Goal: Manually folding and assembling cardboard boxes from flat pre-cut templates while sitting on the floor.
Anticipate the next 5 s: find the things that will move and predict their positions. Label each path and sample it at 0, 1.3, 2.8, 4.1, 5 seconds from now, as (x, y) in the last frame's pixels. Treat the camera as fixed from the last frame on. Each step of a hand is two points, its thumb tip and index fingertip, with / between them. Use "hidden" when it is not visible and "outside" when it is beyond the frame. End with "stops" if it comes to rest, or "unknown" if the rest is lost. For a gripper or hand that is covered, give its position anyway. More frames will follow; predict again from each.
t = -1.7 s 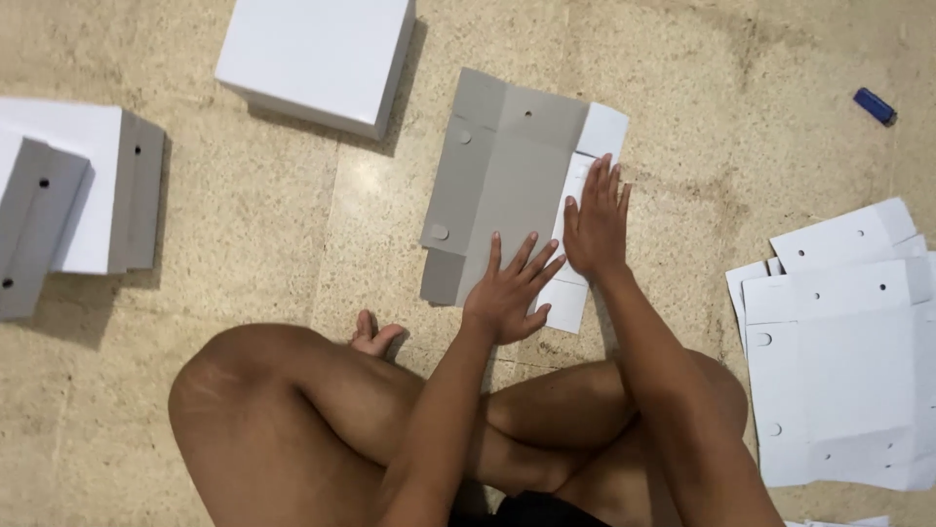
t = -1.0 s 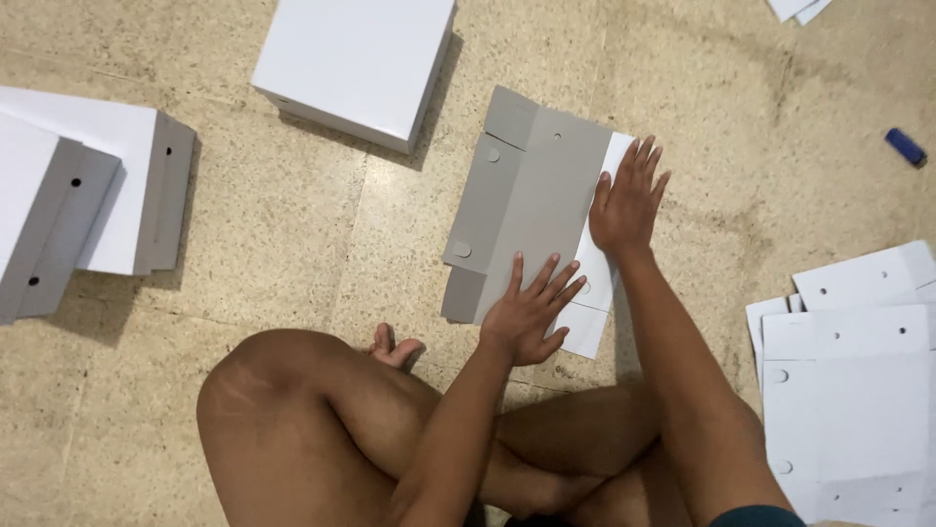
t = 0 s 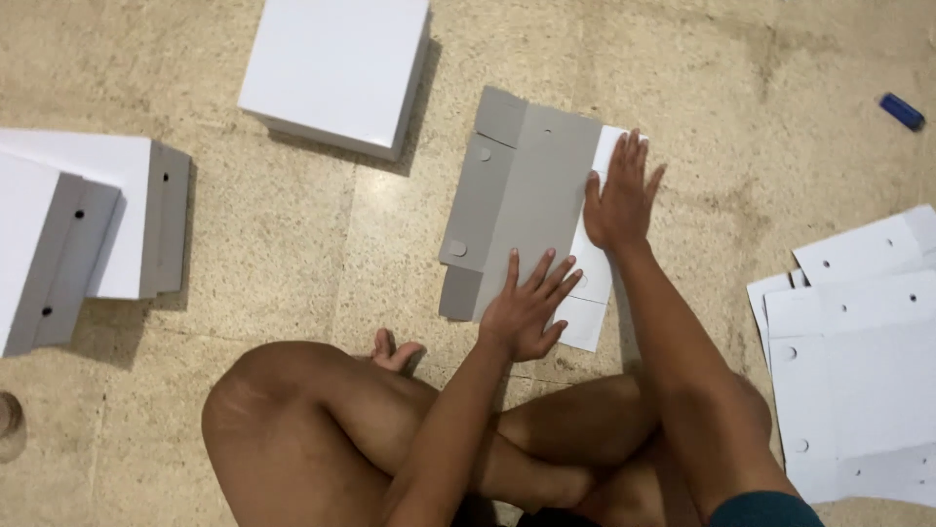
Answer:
left hand: (561, 325)/(577, 279) (565, 329)/(578, 278) (565, 323)/(578, 271) (570, 324)/(582, 270) (565, 309)/(573, 259)
right hand: (594, 176)/(623, 143) (601, 188)/(632, 152) (596, 207)/(623, 173) (610, 224)/(623, 177) (582, 330)/(596, 296)

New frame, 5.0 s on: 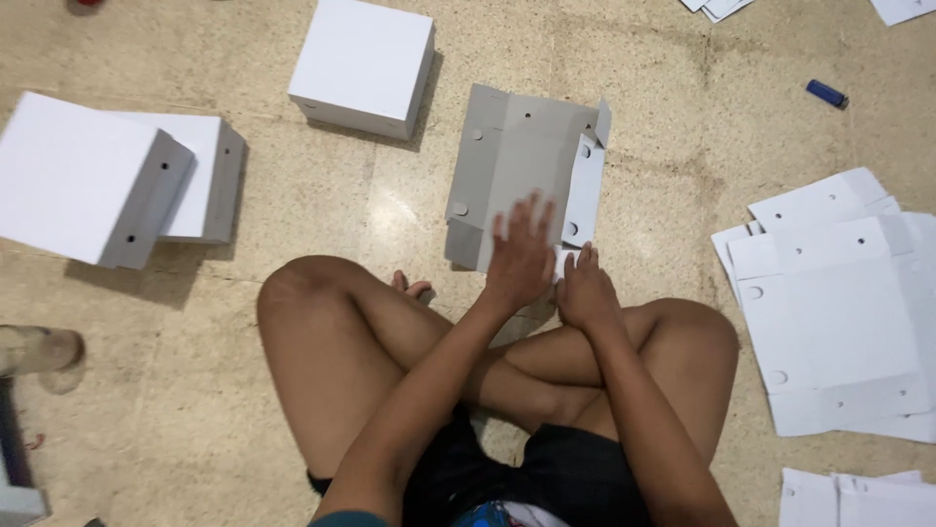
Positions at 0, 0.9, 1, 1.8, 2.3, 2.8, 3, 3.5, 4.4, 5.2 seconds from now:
grey and white cardboard box template: (528, 183) (523, 191) (520, 193) (539, 197) (530, 188) (537, 188) (537, 189) (546, 218) (551, 231) (542, 238)
left hand: (544, 250)/(545, 202) (471, 258)/(421, 207) (473, 261)/(426, 210) (510, 259)/(499, 226) (501, 266)/(496, 235) (509, 263)/(500, 238) (511, 262)/(500, 239) (525, 243)/(510, 252) (519, 228)/(457, 160) (522, 217)/(512, 176)
right hand: (562, 281)/(573, 256) (561, 278)/(561, 250) (559, 279)/(561, 239) (555, 269)/(558, 234) (469, 203)/(484, 180) (468, 177)/(486, 152) (473, 194)/(488, 173) (635, 225)/(632, 211) (592, 220)/(596, 168) (568, 200)/(559, 165)

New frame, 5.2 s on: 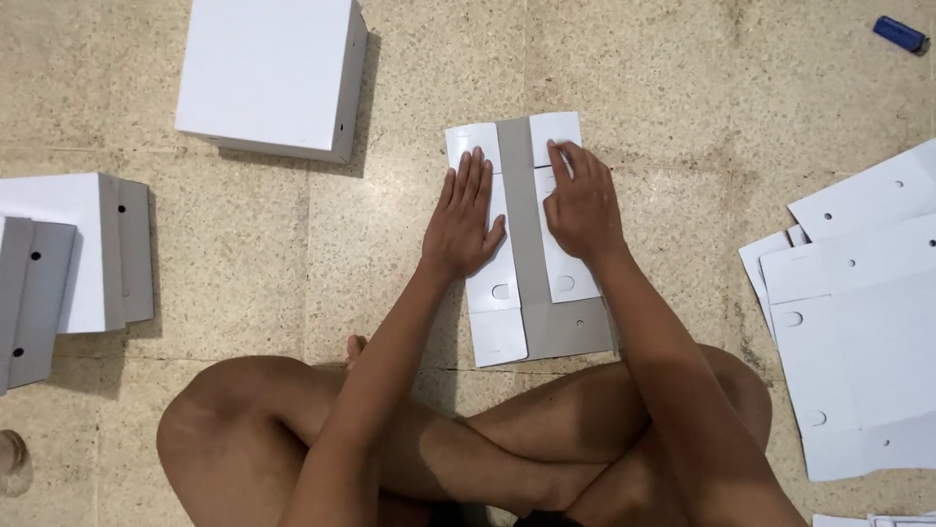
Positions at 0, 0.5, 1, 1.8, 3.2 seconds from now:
left hand: (504, 214)/(490, 160) (498, 196)/(485, 149) (499, 199)/(481, 148) (499, 197)/(483, 146) (505, 306)/(476, 247)
right hand: (560, 189)/(548, 144) (539, 195)/(540, 141) (538, 195)/(536, 141) (537, 192)/(536, 136) (552, 315)/(588, 269)

